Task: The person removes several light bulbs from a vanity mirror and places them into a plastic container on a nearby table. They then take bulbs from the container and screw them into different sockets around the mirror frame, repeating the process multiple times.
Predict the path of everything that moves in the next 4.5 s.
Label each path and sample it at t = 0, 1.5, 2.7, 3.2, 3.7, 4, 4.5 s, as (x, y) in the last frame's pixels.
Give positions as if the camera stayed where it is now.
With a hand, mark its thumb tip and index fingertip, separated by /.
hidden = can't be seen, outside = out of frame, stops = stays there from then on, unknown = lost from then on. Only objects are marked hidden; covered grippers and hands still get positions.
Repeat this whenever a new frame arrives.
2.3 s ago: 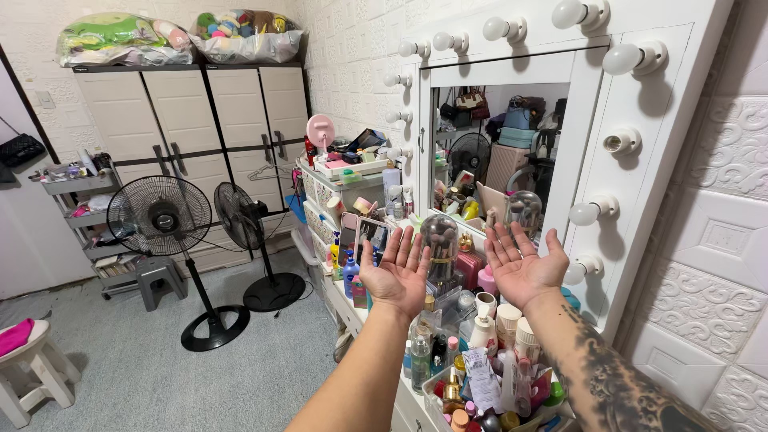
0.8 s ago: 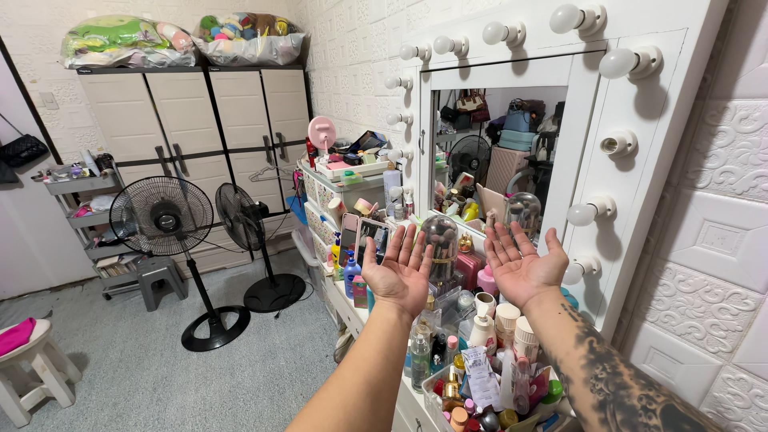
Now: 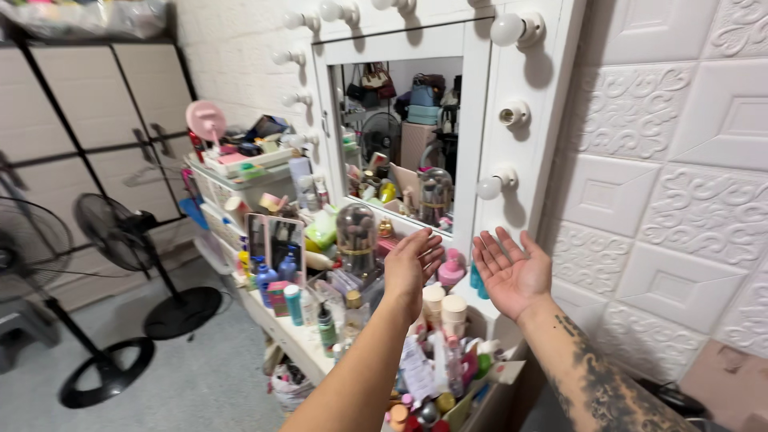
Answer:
left hand: (421, 235)/(430, 230) (484, 240)/(470, 237) (476, 252)/(476, 235) (479, 242)/(466, 238) (476, 256)/(485, 240) (475, 252)/(480, 236) (478, 245)/(469, 238)
right hand: (522, 234)/(499, 232) (494, 249)/(490, 247) (491, 245)/(486, 250) stops

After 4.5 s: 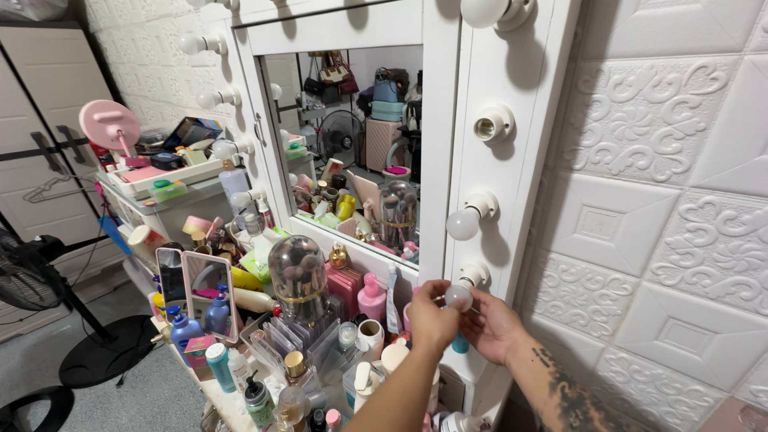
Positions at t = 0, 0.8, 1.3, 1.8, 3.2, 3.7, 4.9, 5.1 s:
white light bulb: (458, 296) (459, 296) (462, 294) (460, 292) (463, 296) (463, 298) (483, 341) (523, 363)
left hand: (462, 300)/(449, 287) (468, 306)/(457, 286) (466, 294)/(450, 284) (466, 295)/(458, 280) (470, 309)/(456, 284) (450, 287)/(457, 296) (457, 327)/(458, 321) (492, 346)/(493, 341)
right hand: (474, 288)/(462, 298) (471, 287)/(469, 300) (472, 284)/(467, 297) (472, 284)/(469, 297) (477, 288)/(470, 300) (479, 290)/(467, 299) (526, 334)/(513, 331) (581, 358)/(559, 352)

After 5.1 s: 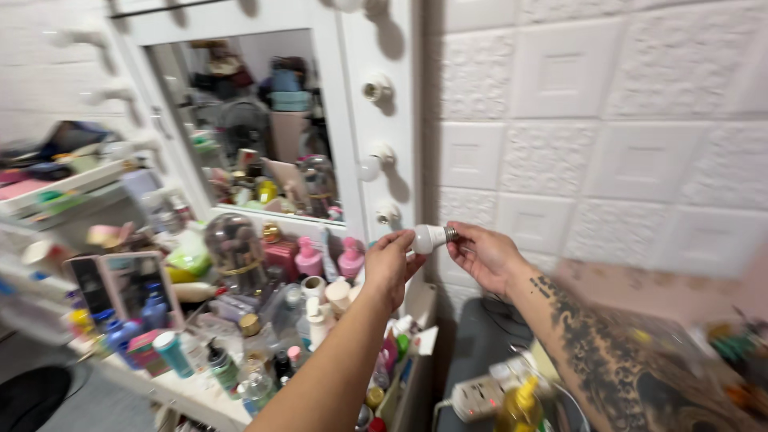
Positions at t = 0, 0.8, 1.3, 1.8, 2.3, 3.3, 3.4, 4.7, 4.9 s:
white light bulb: (428, 239) (668, 280) outside outside outside outside outside outside (556, 426)
left hand: (408, 232)/(410, 233) (643, 267)/(640, 266) outside outside outside outside/(496, 431) outside outside outside/(545, 416)
right hand: (458, 225)/(448, 227) (738, 277)/(710, 277) outside outside outside outside outside (566, 430)/(569, 398) outside/(568, 405)

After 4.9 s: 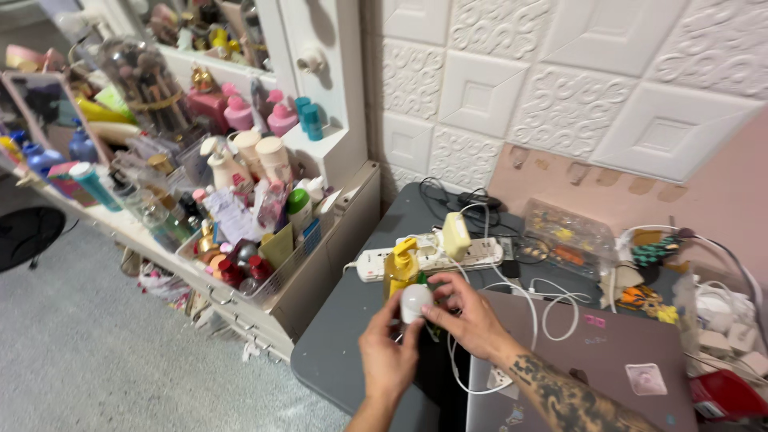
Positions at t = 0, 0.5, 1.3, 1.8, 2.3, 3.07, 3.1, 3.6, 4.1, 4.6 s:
white light bulb: (415, 302) (547, 238) (533, 251) (539, 263) (539, 263) hidden hidden hidden hidden hidden
left hand: (417, 318)/(399, 289) (520, 245)/(504, 229) (505, 211)/(503, 216) (499, 179)/(509, 183) (440, 65)/(461, 70) outside outside outside (287, 7)/outside (300, 6)/outside
right hand: (427, 313)/(432, 286) (547, 249)/(553, 229) (541, 262)/(535, 233) (603, 168)/(572, 174) (593, 52)/(543, 68) outside outside outside outside/(332, 2) (318, 1)/(317, 10)

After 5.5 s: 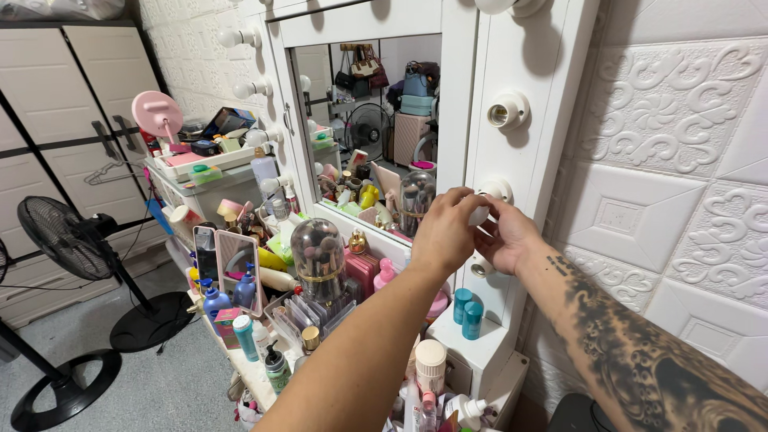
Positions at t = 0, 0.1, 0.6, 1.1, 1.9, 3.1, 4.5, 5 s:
left hand: (468, 230)/(483, 200) (467, 230)/(482, 200) (478, 217)/(463, 197) (472, 225)/(475, 198) (479, 214)/(461, 201) (474, 217)/(457, 207) (473, 217)/(476, 197) (476, 221)/(466, 199)
right hand: (489, 196)/(479, 201) (489, 196)/(479, 203) (486, 198)/(478, 207) (487, 200)/(478, 206) (487, 199)/(478, 215) stops

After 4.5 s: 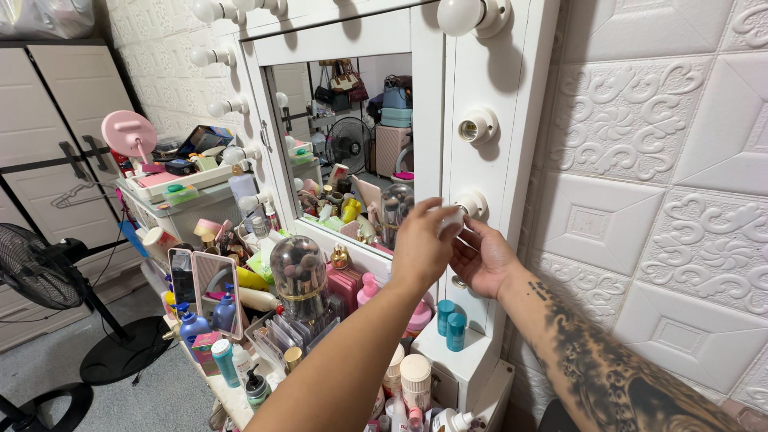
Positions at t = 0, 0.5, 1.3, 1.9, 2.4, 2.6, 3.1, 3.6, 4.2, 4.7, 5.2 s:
white light bulb: (451, 221) (447, 223) (448, 234) (570, 277) outside outside outside outside outside outside outside
left hand: (453, 229)/(455, 208) (457, 232)/(446, 210) (428, 223)/(432, 232) (537, 273)/(545, 275) outside outside outside outside outside outside outside
right hand: (468, 217)/(453, 227) (479, 218)/(456, 229) (472, 224)/(466, 230) (636, 291)/(619, 291) outside outside outside outside outside outside outside

